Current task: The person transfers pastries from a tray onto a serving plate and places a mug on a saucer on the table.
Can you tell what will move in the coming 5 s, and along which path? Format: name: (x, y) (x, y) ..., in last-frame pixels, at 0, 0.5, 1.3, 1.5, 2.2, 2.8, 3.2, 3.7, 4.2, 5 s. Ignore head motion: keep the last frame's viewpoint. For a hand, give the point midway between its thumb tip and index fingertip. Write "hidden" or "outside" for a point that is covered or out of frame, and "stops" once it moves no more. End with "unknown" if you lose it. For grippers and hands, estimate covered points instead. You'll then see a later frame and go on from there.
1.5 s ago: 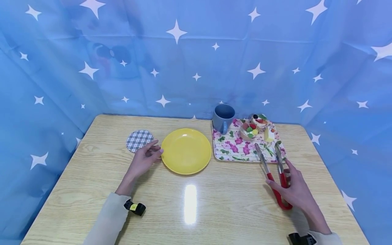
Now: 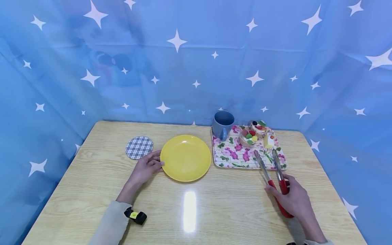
metal tongs with red handles: (276, 182) (279, 179) (284, 175) (285, 173) (286, 167) (282, 162) (282, 161) (283, 162) (286, 162) (290, 160)
yellow rectangular cake slice: (269, 140) (269, 140) (269, 140) (269, 140) (269, 140) (269, 139) (270, 140) (271, 141) (272, 140) (274, 134)
right hand: (281, 180) (283, 178) (288, 174) (289, 172) (291, 165) (287, 162) (286, 162) (286, 163) (289, 163) (292, 161)

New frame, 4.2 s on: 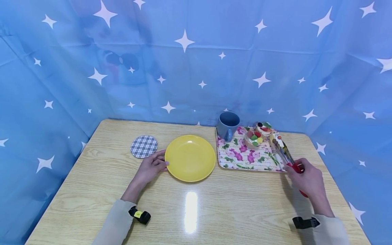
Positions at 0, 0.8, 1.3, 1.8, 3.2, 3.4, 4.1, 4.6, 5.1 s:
metal tongs with red handles: (292, 165) (296, 162) (293, 161) (287, 159) (268, 157) (266, 156) (252, 155) (243, 157) (233, 163)
yellow rectangular cake slice: (278, 142) (280, 136) (275, 133) (268, 131) (246, 128) (243, 128) (228, 128) (219, 131) (209, 140)
right hand: (294, 166) (298, 164) (294, 161) (290, 160) (270, 159) (267, 158) (254, 156) (244, 157) (235, 166)

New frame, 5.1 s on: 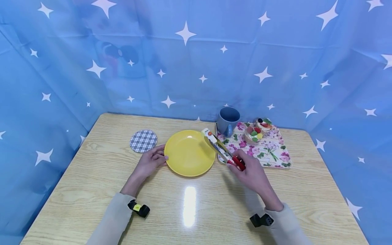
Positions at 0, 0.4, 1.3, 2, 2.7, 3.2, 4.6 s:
metal tongs with red handles: (233, 159) (226, 161) (212, 165) (206, 167) (205, 170) (207, 169) (220, 165)
yellow rectangular cake slice: (209, 135) (203, 139) (188, 145) (181, 149) (179, 153) stops
right hand: (235, 162) (228, 165) (214, 168) (208, 171) (207, 174) (209, 173) (222, 167)

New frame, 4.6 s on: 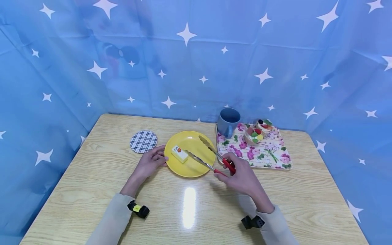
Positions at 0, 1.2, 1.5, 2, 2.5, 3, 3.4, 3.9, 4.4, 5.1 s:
metal tongs with red handles: (220, 166) (233, 159) (239, 158) (245, 156) (258, 153) (267, 152) (270, 152) (271, 153) stops
right hand: (223, 168) (237, 160) (242, 158) (249, 157) (261, 153) (271, 152) (274, 153) stops

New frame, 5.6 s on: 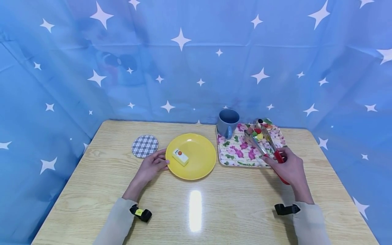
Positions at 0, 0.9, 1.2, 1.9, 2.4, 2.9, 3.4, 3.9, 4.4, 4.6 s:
metal tongs with red handles: (271, 154) (267, 155) (266, 154) (268, 154) (271, 153) (272, 151) (270, 150) (268, 149) (263, 149) (261, 150)
round tart with red, green and yellow fruit: (255, 135) (255, 135) (255, 135) (256, 135) (258, 133) (258, 131) (255, 128) (252, 127) (247, 126) (244, 127)
right hand: (276, 154) (272, 156) (271, 155) (272, 155) (275, 154) (276, 153) (274, 151) (272, 150) (267, 151) (265, 151)

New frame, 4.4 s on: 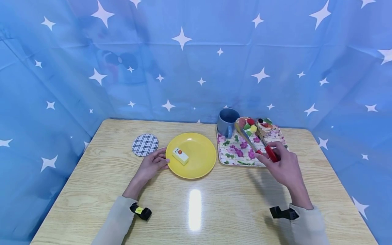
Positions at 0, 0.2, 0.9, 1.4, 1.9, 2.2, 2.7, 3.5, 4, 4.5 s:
metal tongs with red handles: (263, 149) (261, 150) (252, 151) (245, 154) (234, 155) (228, 155) (220, 155) (211, 156) (207, 156) (207, 157)
round tart with red, green and yellow fruit: (247, 126) (244, 127) (234, 130) (227, 132) (215, 134) (209, 134) (201, 137) (191, 141) stops
right hand: (267, 150) (265, 151) (255, 153) (248, 156) (236, 156) (230, 156) (222, 157) (213, 158) stops

